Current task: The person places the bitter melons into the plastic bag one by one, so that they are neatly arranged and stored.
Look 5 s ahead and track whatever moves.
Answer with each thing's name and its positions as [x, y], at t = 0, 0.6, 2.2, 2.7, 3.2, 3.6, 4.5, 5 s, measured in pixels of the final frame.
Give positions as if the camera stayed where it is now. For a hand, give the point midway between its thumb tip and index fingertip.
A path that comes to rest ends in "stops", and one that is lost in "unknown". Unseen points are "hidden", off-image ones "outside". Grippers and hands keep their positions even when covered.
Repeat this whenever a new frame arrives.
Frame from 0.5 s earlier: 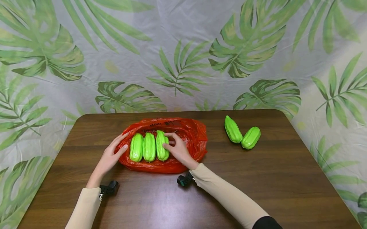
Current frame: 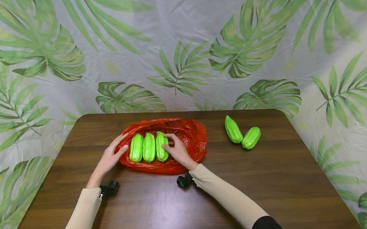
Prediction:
right hand: [166, 139] [170, 136] [203, 125] [213, 127] [221, 128] [230, 129] [246, 129] [256, 130]

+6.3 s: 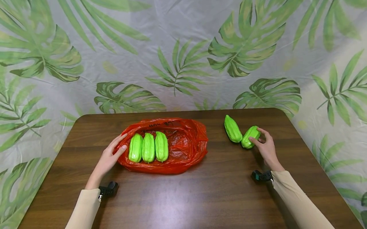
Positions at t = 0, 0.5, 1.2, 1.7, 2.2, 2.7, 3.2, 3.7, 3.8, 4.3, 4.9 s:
green bitter melon: [251, 137] [252, 136] [248, 133] [242, 132] [234, 131] [225, 130] [216, 131] [205, 133] [202, 133] [190, 136] [181, 140]
right hand: [256, 132] [258, 131] [253, 128] [247, 127] [240, 126] [232, 126] [223, 127] [212, 128] unknown

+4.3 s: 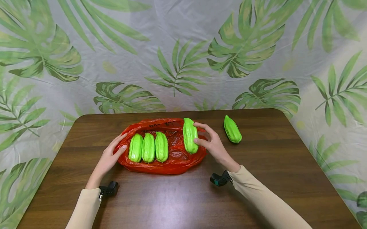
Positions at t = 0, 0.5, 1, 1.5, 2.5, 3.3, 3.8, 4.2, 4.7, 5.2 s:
green bitter melon: [190, 136] [182, 140] [175, 144] stops
right hand: [196, 131] [187, 136] [180, 139] [179, 140] [179, 140] [183, 132] [192, 129] [201, 127] [211, 127] [221, 125]

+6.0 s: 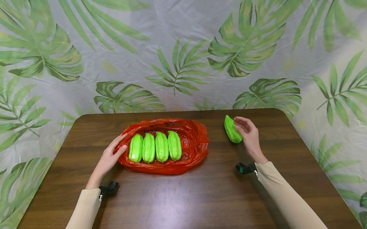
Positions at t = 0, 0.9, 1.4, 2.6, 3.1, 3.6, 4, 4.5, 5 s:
green bitter melon with pointed tip: [232, 130] [232, 130] [232, 129] [226, 132] [224, 132] [224, 129] [220, 126] [215, 125] [203, 128]
right hand: [237, 122] [239, 124] [238, 125] [231, 127] [229, 127] [230, 125] [226, 122] [221, 121] [210, 124]

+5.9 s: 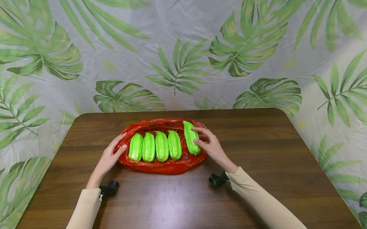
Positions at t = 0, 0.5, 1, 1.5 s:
green bitter melon with pointed tip: [192, 138] [189, 142] [188, 144] [187, 144]
right hand: [195, 134] [192, 137] [189, 139] [188, 139]

